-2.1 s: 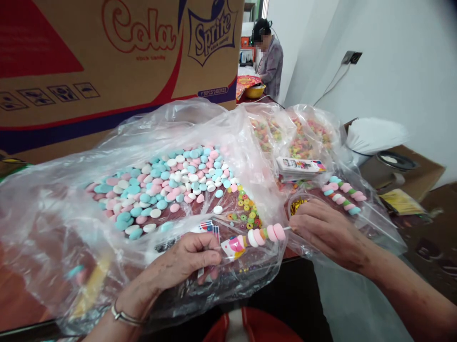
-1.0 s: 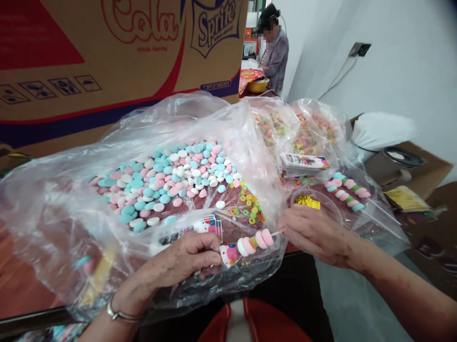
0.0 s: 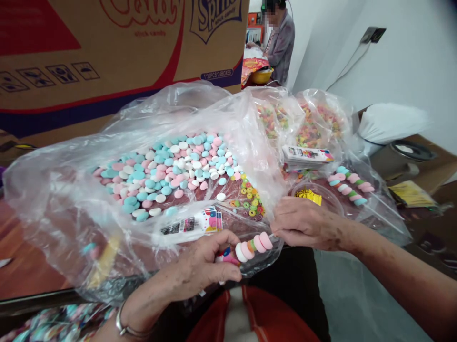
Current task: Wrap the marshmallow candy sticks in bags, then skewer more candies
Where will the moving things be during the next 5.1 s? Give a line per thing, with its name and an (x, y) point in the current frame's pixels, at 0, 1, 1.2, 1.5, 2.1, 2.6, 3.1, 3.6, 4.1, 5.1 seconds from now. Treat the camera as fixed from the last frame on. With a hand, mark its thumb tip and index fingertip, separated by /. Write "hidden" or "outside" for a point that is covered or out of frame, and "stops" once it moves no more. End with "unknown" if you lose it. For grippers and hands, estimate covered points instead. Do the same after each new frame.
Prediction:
pink and white marshmallow skewer: (246, 251) (236, 270) (233, 275) (232, 273) (230, 267) (228, 273) (226, 264) (230, 254) (222, 279) (247, 253)
clear printed candy bag: (214, 269) (212, 294) (206, 307) (205, 304) (205, 293) (220, 288) (222, 278) (228, 262) (217, 290) (247, 253)
left hand: (244, 277)/(237, 258) (243, 305)/(239, 268) (233, 323)/(238, 291) (215, 341)/(223, 315) (227, 315)/(231, 288) (258, 274)/(252, 269) (233, 224)/(242, 260) (236, 223)/(236, 240) (235, 241)/(249, 259) (260, 257)/(257, 267)
right hand: (276, 231)/(283, 240) (264, 242)/(268, 249) (264, 245)/(268, 249) (266, 243)/(268, 247) (260, 240)/(269, 247) (249, 238)/(241, 228) (242, 224)/(238, 204) (236, 233)/(244, 232) (245, 244)/(242, 251) (257, 256)/(264, 259)

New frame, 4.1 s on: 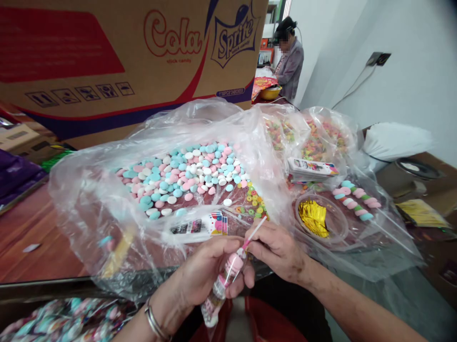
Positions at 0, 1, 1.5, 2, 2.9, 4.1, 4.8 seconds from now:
pink and white marshmallow skewer: (227, 276) (251, 255) (247, 243) (243, 249) (253, 255) (229, 268) (236, 257)
clear printed candy bag: (222, 285) (251, 255) (246, 245) (242, 253) (252, 262) (224, 271) (234, 262)
gold twist tie: hidden hidden hidden (310, 213) (250, 230) hidden hidden
left hand: (241, 241)/(253, 260) (264, 259)/(260, 269) (255, 238)/(251, 254) (254, 237)/(248, 250) (263, 232)/(262, 244) (252, 263)/(259, 264) (242, 235)/(254, 232)
right hand: (250, 244)/(246, 251) (260, 259)/(267, 263) (311, 208)/(309, 213) (308, 199)/(305, 206) (265, 223)/(268, 227) (257, 260)/(250, 259) (258, 221)/(251, 229)

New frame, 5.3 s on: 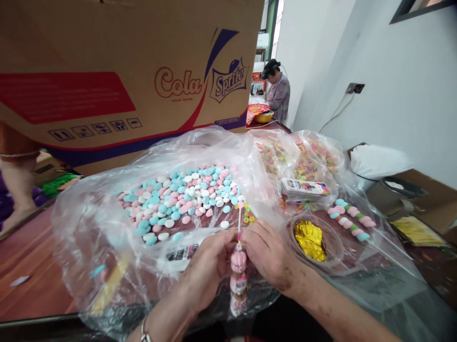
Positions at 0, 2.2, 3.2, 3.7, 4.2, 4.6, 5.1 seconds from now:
clear printed candy bag: (184, 253) (184, 253) (207, 255) (227, 279) (227, 269) (235, 269) (229, 265)
left hand: (241, 235)/(244, 244) (119, 298)/(114, 293) (219, 258)/(219, 264) (236, 259)/(227, 275) (232, 260)/(224, 278) (236, 263)/(229, 284) unknown
right hand: (248, 243)/(242, 252) (238, 258)/(235, 264) (235, 253)/(231, 253) (246, 251)/(250, 266) (246, 259)/(240, 257) (254, 253)/(255, 253) (375, 236)/(374, 241)

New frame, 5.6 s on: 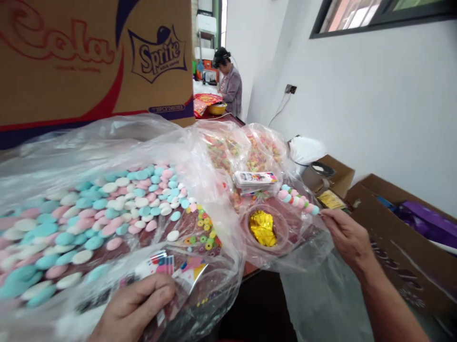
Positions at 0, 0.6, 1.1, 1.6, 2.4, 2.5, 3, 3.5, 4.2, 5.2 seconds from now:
blue, pink and white marshmallow skewer: (298, 201) (234, 253) (227, 270) (217, 271) (210, 285) (208, 291) (205, 289) (205, 313) (203, 329) outside
clear printed candy bag: (171, 290) (165, 313) (165, 325) (162, 325) outside outside outside outside outside outside
left hand: (179, 280)/(175, 307) (169, 302)/(164, 326) (174, 308)/(162, 333) (175, 309)/(163, 334) (177, 339)/outside outside (201, 338)/(198, 327) (222, 334)/(217, 309) outside/(212, 341) (44, 317)/(87, 279)
right hand: (326, 218)/(320, 216) (269, 243)/(261, 242) (263, 249)/(254, 248) (255, 247)/(246, 248) (242, 254)/(234, 257) (240, 256)/(233, 259) (235, 254)/(232, 257) (220, 270)/(230, 274) (221, 272)/(230, 281) (222, 304)/(229, 324)

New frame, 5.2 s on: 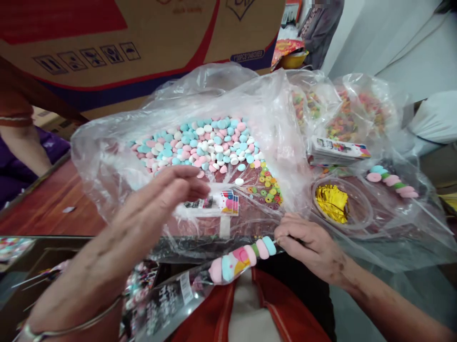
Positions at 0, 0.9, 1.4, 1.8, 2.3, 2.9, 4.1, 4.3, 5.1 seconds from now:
blue, pink and white marshmallow skewer: (242, 258) (216, 205) (217, 200) (221, 188) (209, 193) (217, 185) (227, 187) (216, 203) hidden
clear printed candy bag: (191, 289) (188, 181) (188, 181) (215, 180) (203, 187) (213, 179) (224, 186) (213, 203) hidden
left hand: (185, 184)/(198, 176) (202, 160)/(204, 169) (200, 163)/(203, 174) (232, 184)/(237, 188) (207, 160)/(204, 172) (235, 178)/(232, 195) (267, 242)/(271, 235) (252, 235)/(261, 239) (238, 233)/(251, 236)
right hand: (280, 237)/(283, 252) (243, 228)/(241, 242) (252, 225)/(244, 228) (241, 214)/(240, 226) (243, 227)/(242, 241) (241, 219)/(244, 235) (247, 202)/(249, 212) (243, 213)/(242, 215) (262, 234)/(265, 242)

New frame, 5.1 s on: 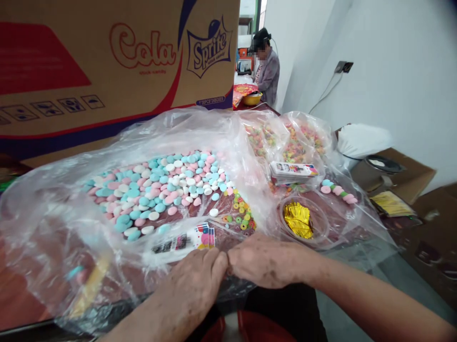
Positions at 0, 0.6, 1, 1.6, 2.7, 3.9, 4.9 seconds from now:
blue, pink and white marshmallow skewer: hidden hidden (222, 267) (226, 268) (226, 263) (211, 296) hidden
clear printed candy bag: hidden hidden (222, 267) (226, 270) (225, 266) (209, 299) hidden
gold twist tie: hidden hidden hidden (298, 212) (232, 239) hidden hidden
left hand: (215, 275)/(230, 275) (236, 270)/(241, 282) (236, 246)/(231, 261) (237, 242)/(232, 252) (232, 239)/(228, 243) (235, 274)/(240, 266) (225, 252)/(231, 232)
right hand: (240, 271)/(244, 280) (252, 258)/(259, 272) (301, 215)/(298, 218) (303, 204)/(296, 204) (241, 242)/(239, 252) (235, 272)/(232, 271) (231, 229)/(229, 236)

